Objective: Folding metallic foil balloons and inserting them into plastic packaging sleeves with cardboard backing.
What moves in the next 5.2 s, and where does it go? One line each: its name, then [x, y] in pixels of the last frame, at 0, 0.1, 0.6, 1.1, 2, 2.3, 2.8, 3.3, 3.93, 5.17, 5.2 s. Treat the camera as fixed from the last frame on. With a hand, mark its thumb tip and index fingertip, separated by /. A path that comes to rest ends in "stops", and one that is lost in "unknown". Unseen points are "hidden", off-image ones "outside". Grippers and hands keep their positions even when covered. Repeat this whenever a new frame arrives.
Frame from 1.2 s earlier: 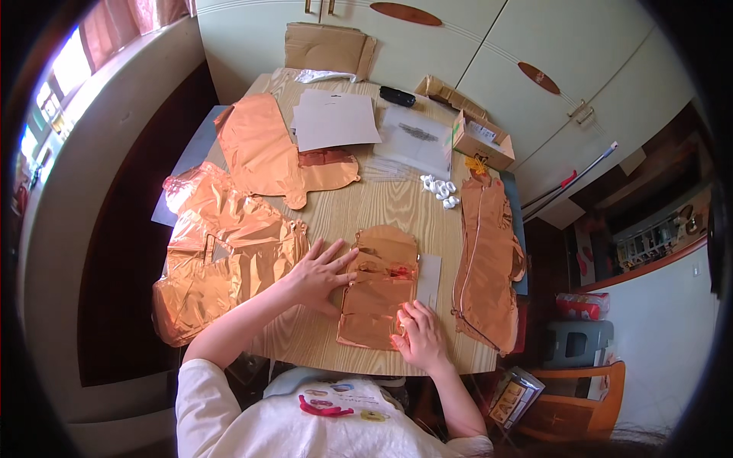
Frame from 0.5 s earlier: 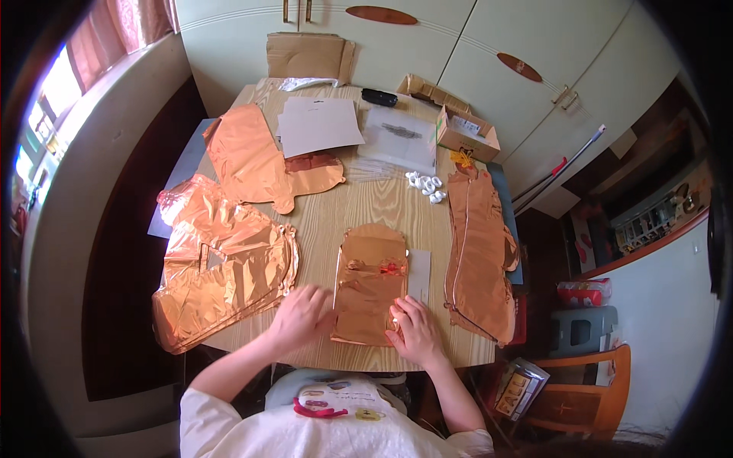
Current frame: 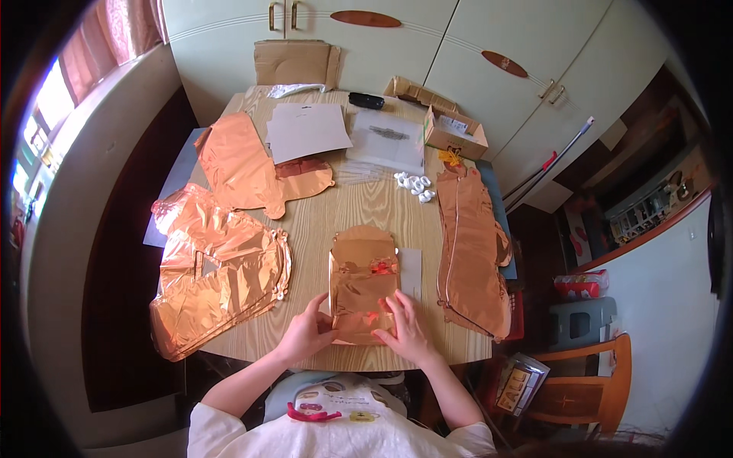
folded copper foil balloon: [363, 286] [363, 286] [364, 264] [362, 294] stops
left hand: [336, 332]/[327, 296] [340, 328]/[335, 299] [332, 316]/[344, 310] [323, 338]/[337, 327] [354, 320]/[351, 272] [353, 321]/[347, 270] [349, 308]/[334, 249] [356, 309]/[343, 255] [330, 294]/[325, 226] [332, 237]/[325, 205] [329, 233]/[325, 203]
right hand: [375, 332]/[390, 297] [373, 330]/[391, 294] [392, 305]/[397, 287] [384, 348]/[377, 340] [367, 314]/[364, 288] [362, 319]/[361, 289] [360, 321]/[359, 289] [359, 322]/[359, 289] [358, 322]/[358, 289] [333, 354]/[317, 339] [333, 354]/[317, 338]

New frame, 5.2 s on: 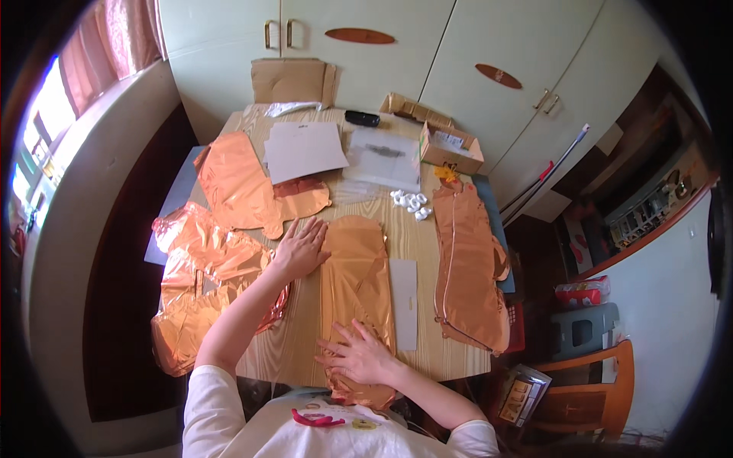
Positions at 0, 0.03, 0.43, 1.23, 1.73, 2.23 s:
folded copper foil balloon: [357, 307] [356, 307] [360, 309] hidden hidden [353, 354]
cardboard backing card with FALL print: [403, 303] [403, 303] [403, 303] [414, 341] [428, 389] [398, 307]
left hand: [329, 256]/[323, 224] [327, 252]/[322, 222] [343, 285]/[349, 262] unknown
right hand: [332, 371]/[316, 356] [332, 370]/[316, 355] [345, 367]/[334, 339] [406, 387]/[407, 365] [466, 400]/[464, 402] [475, 298]/[476, 296]

